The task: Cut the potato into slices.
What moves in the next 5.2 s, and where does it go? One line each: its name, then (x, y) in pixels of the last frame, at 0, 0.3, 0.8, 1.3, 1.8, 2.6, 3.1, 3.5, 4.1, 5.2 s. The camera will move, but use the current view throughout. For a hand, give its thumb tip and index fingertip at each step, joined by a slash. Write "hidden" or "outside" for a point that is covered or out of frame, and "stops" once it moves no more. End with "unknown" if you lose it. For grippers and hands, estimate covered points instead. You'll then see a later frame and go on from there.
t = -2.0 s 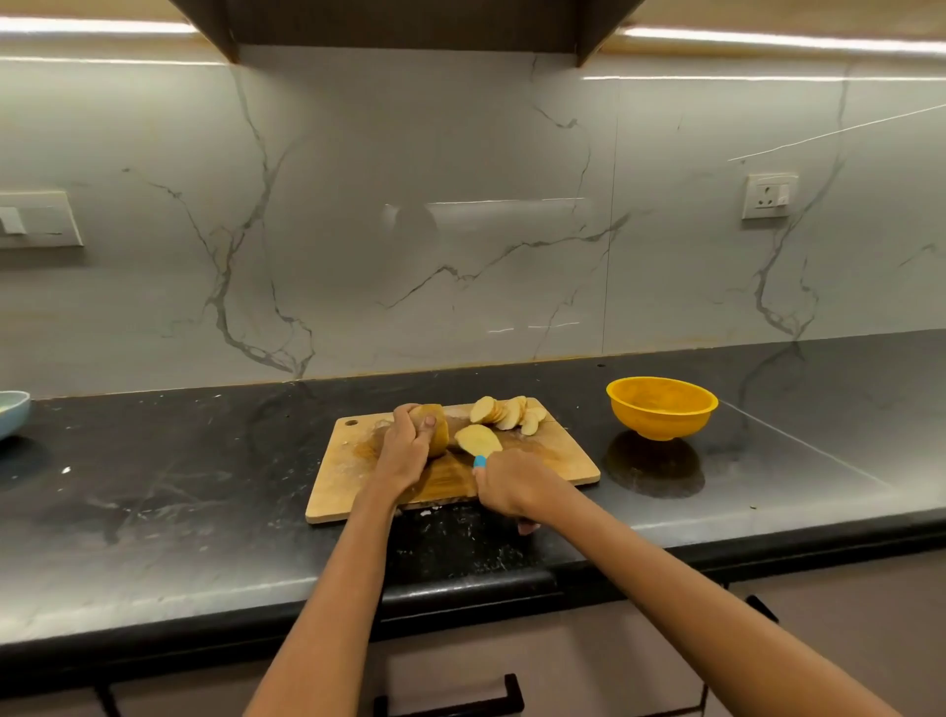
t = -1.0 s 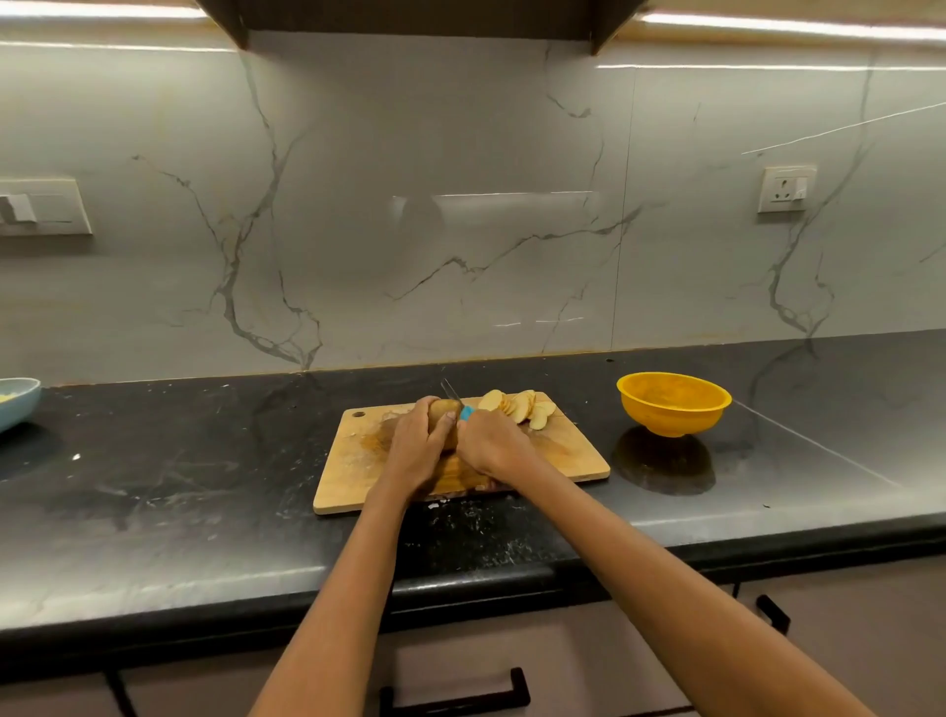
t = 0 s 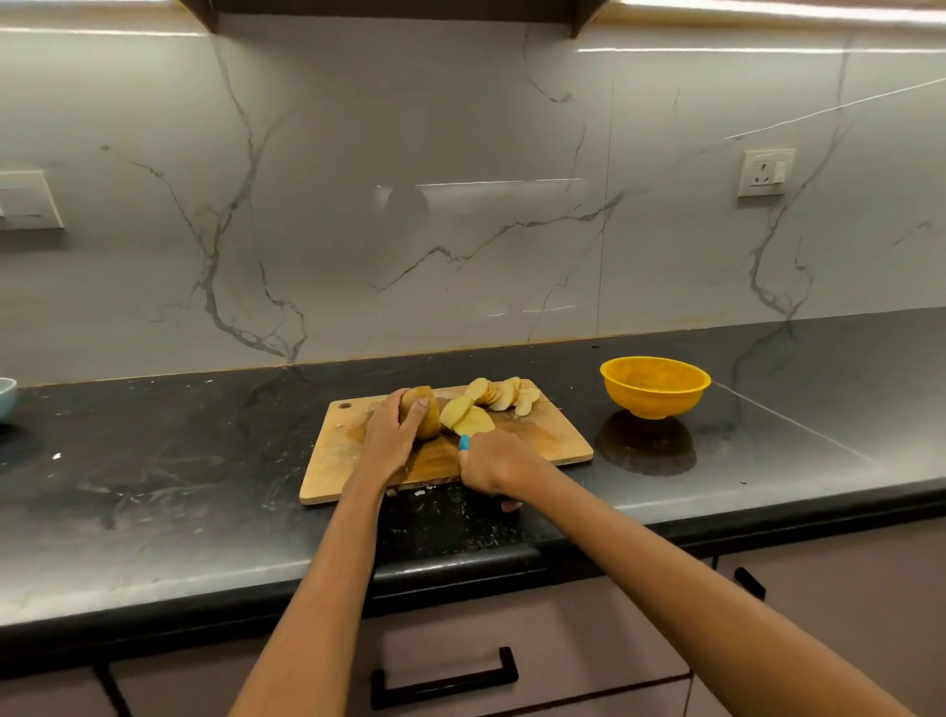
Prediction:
knife with blue handle: (463, 441) (465, 406) (448, 402) (447, 411) (444, 418) (459, 398) (444, 403) (449, 415) (453, 437) (488, 377)
potato: (421, 412) (423, 415) (425, 412) (425, 413) (421, 411) (421, 413) (425, 414) (427, 415) (422, 415) (395, 412)
left hand: (423, 399)/(412, 389) (425, 406)/(412, 389) (432, 406)/(415, 387) (432, 407)/(418, 389) (428, 404)/(413, 388) (424, 405)/(410, 385) (427, 406)/(412, 385) (428, 406)/(416, 388) (426, 404)/(409, 389) (420, 419)/(383, 386)
right hand: (464, 457)/(480, 469) (466, 416)/(472, 449) (446, 418)/(456, 446) (449, 429)/(460, 440) (443, 437)/(454, 443) (461, 413)/(472, 438) (445, 424)/(455, 440) (447, 435)/(455, 451) (452, 449)/(465, 467) (479, 388)/(481, 405)

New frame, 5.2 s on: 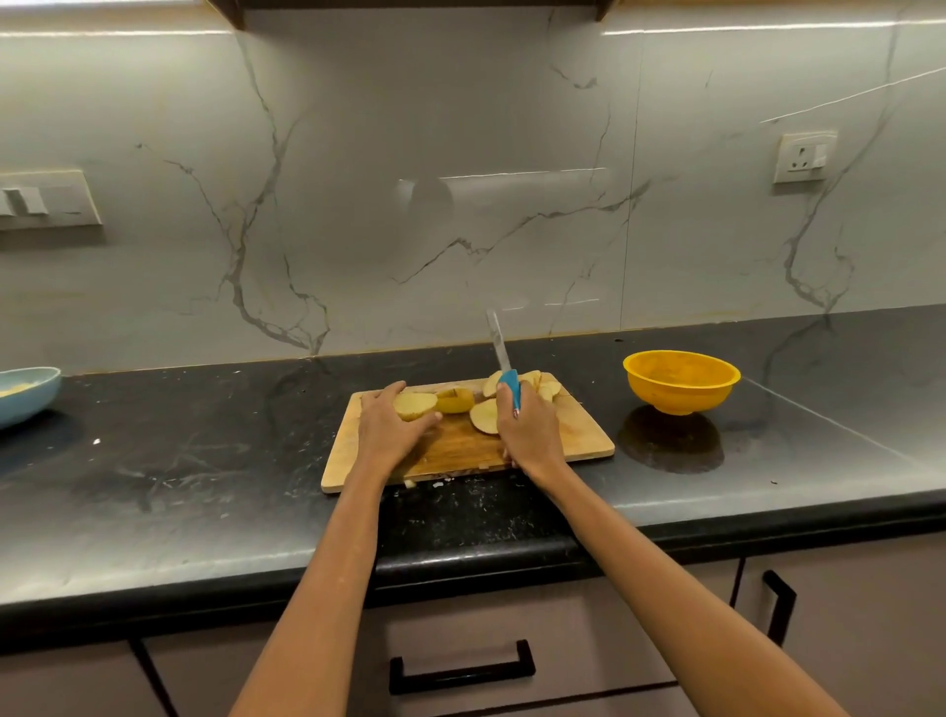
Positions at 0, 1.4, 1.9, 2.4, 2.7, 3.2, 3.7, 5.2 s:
knife with blue handle: (507, 370) (474, 365) (447, 349) (479, 346) (457, 354) (451, 357) (495, 318) (462, 411)
potato: (414, 404) (397, 396) (393, 384) (418, 385) (411, 382) (389, 379) (441, 378) (424, 406)
round potato slice: (486, 417) (486, 400) (490, 403) (493, 405) stops
overlapping potato slices: (455, 399) (455, 399) (443, 397) (452, 396) (452, 397) (449, 390) (476, 386) (476, 386)
left hand: (439, 411)/(402, 378) (417, 398)/(378, 384) (413, 382)/(375, 384) (429, 364)/(402, 381) (420, 365)/(395, 382) (394, 360)/(369, 383) (447, 360)/(434, 374) (439, 409)/(413, 382)
right hand: (497, 381)/(500, 398) (460, 401)/(482, 373) (443, 383)/(461, 349) (477, 375)/(493, 355) (439, 392)/(468, 355) (437, 398)/(469, 349) (485, 361)/(511, 318) (459, 420)/(465, 436)

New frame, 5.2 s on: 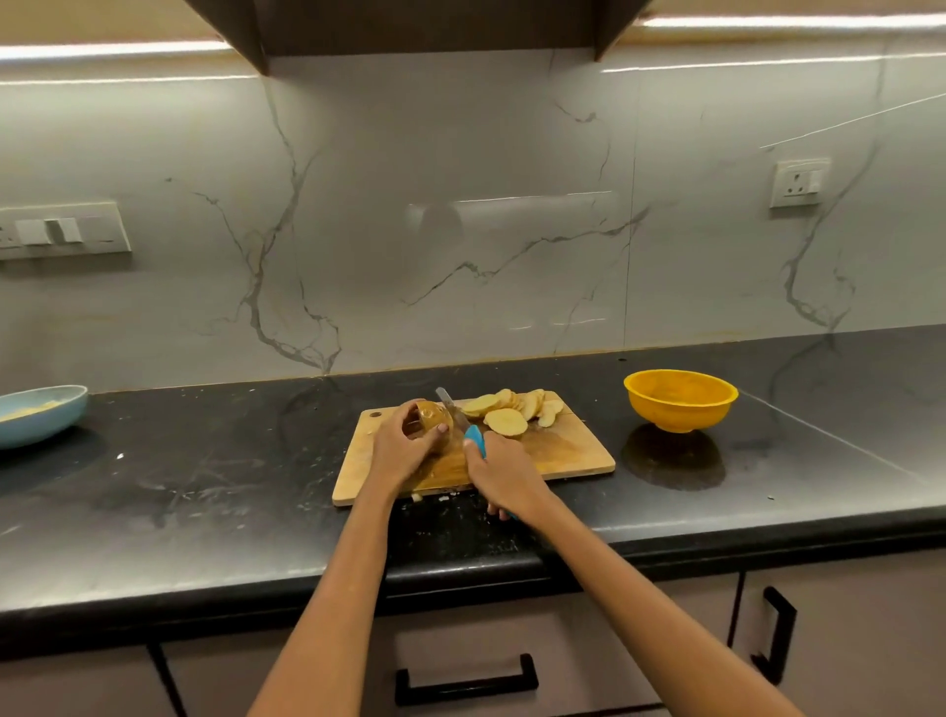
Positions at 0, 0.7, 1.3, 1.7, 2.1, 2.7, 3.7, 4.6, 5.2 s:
knife with blue handle: (467, 427) (473, 428) (461, 428) (461, 421) (450, 419) (457, 429) (453, 433) (453, 432) (463, 454)
left hand: (445, 426)/(421, 400) (445, 425)/(429, 412) (442, 432)/(421, 408) (442, 425)/(422, 410) (440, 427)/(430, 418) (442, 427)/(426, 410) (442, 428)/(430, 408) (441, 432)/(430, 411) (434, 427)/(424, 413)
right hand: (465, 436)/(470, 452) (466, 434)/(476, 445) (457, 437)/(466, 452) (456, 431)/(465, 452) (443, 435)/(453, 444) (454, 439)/(466, 455) (451, 450)/(462, 468) (447, 445)/(461, 465) (468, 479)/(484, 479)

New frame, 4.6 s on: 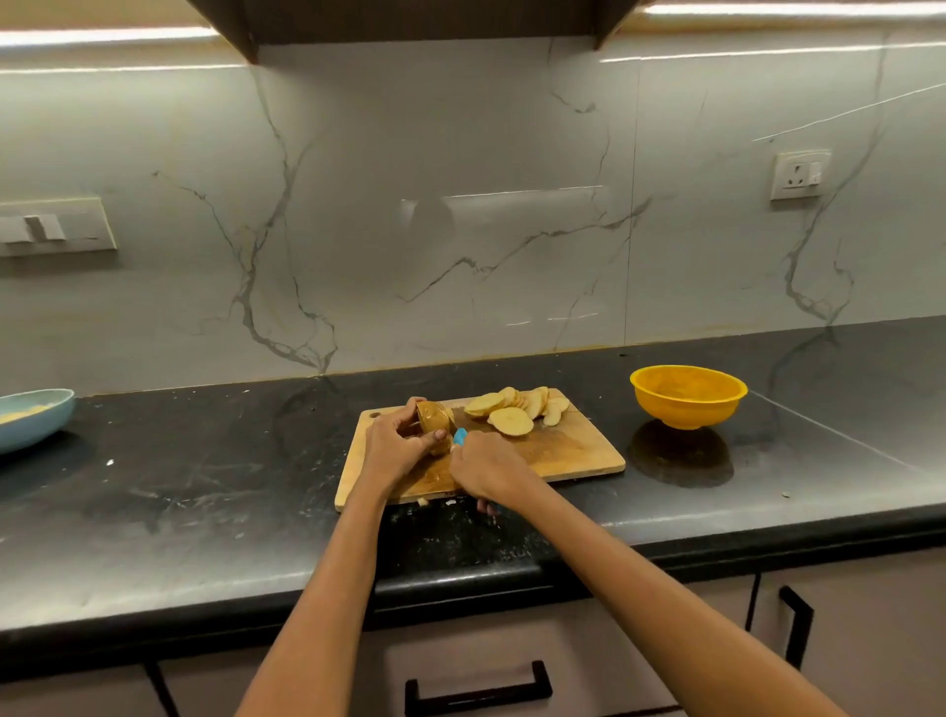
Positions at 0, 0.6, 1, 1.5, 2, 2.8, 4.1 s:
knife with blue handle: (458, 433) (468, 455) (473, 417) (454, 416) (451, 427) (458, 418) (465, 414)
left hand: (444, 432)/(432, 411) (437, 428)/(426, 413) (440, 424)/(414, 401) (441, 426)/(436, 419) (440, 425)/(435, 421) (443, 425)/(419, 398) (438, 426)/(418, 398)
right hand: (453, 447)/(467, 466) (475, 481)/(491, 480) (473, 429)/(486, 450) (452, 428)/(467, 436) (449, 445)/(462, 454) (457, 431)/(467, 441) (468, 427)/(481, 435)

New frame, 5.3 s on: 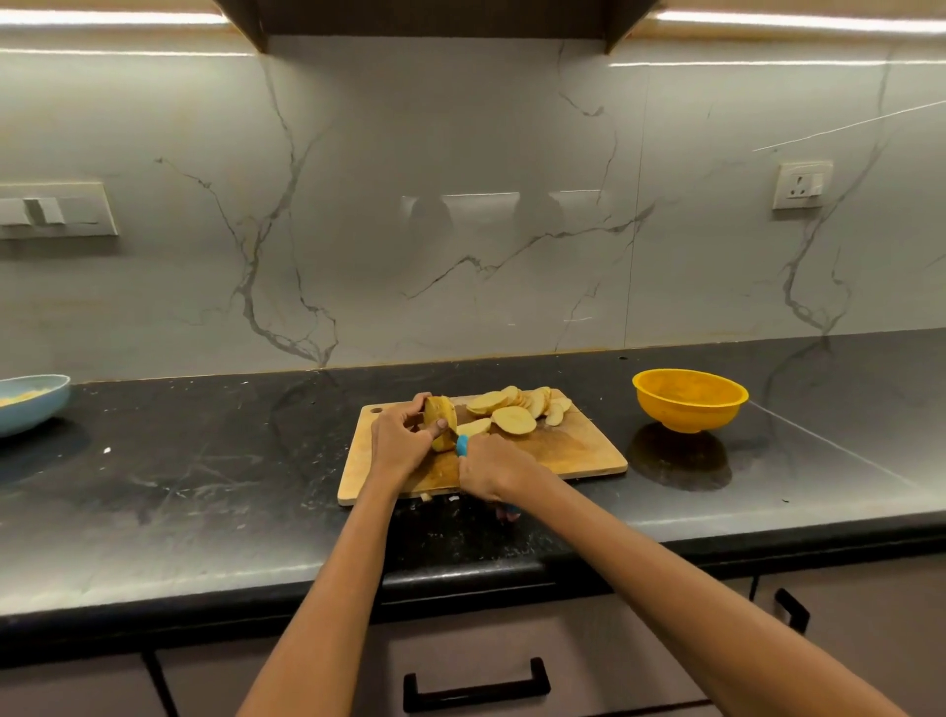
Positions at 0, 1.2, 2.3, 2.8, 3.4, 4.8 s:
knife with blue handle: (461, 442) (461, 412) (465, 422) (458, 417) (470, 433) (454, 437)
left hand: (444, 420)/(421, 392) (451, 429)/(419, 400) (453, 432)/(422, 399) (453, 430)/(422, 399) (458, 439)/(432, 399) (446, 422)/(422, 399)
right hand: (461, 465)/(474, 470) (459, 425)/(472, 429) (459, 436)/(472, 437) (453, 435)/(464, 435) (463, 445)/(476, 453) (454, 453)/(467, 465)

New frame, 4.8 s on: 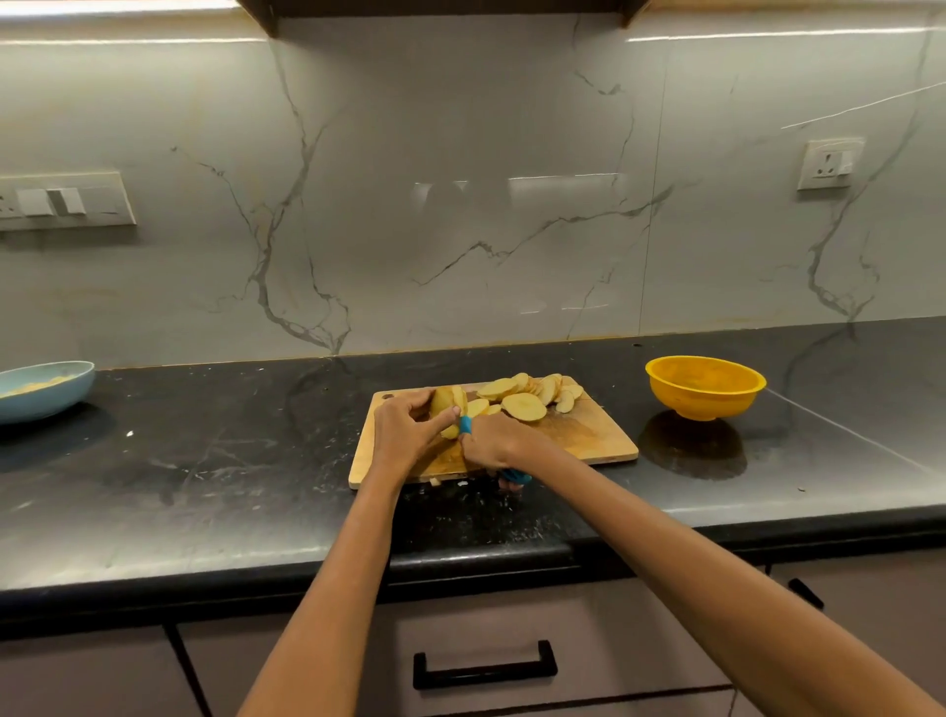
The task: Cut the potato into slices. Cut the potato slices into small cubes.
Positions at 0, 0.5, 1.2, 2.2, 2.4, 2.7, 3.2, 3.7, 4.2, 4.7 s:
knife with blue handle: (464, 423) (491, 454) (568, 345) (567, 352) (574, 344) (575, 341) (558, 347) (494, 435) (490, 434) (482, 431)
small stack of potato slices: hidden (462, 410) (472, 409) (515, 391) (517, 392) (518, 396) (448, 424) (461, 435) stops
left hand: (456, 408)/(433, 385) (420, 392)/(428, 414) (479, 424)/(465, 384) (521, 409)/(501, 370) (530, 409)/(502, 360) (531, 413)/(508, 363) (475, 417)/(441, 417) (453, 425)/(449, 450) (470, 437)/(445, 417) (469, 436)/(456, 416)
right hand: (464, 439)/(477, 451) (501, 476)/(513, 472) (560, 354)/(567, 370) (571, 359)/(579, 368) (576, 353)/(584, 360) (575, 351)/(584, 354) (551, 362)/(559, 362) (500, 421)/(509, 461) (492, 437)/(505, 473) (494, 449)/(504, 459)

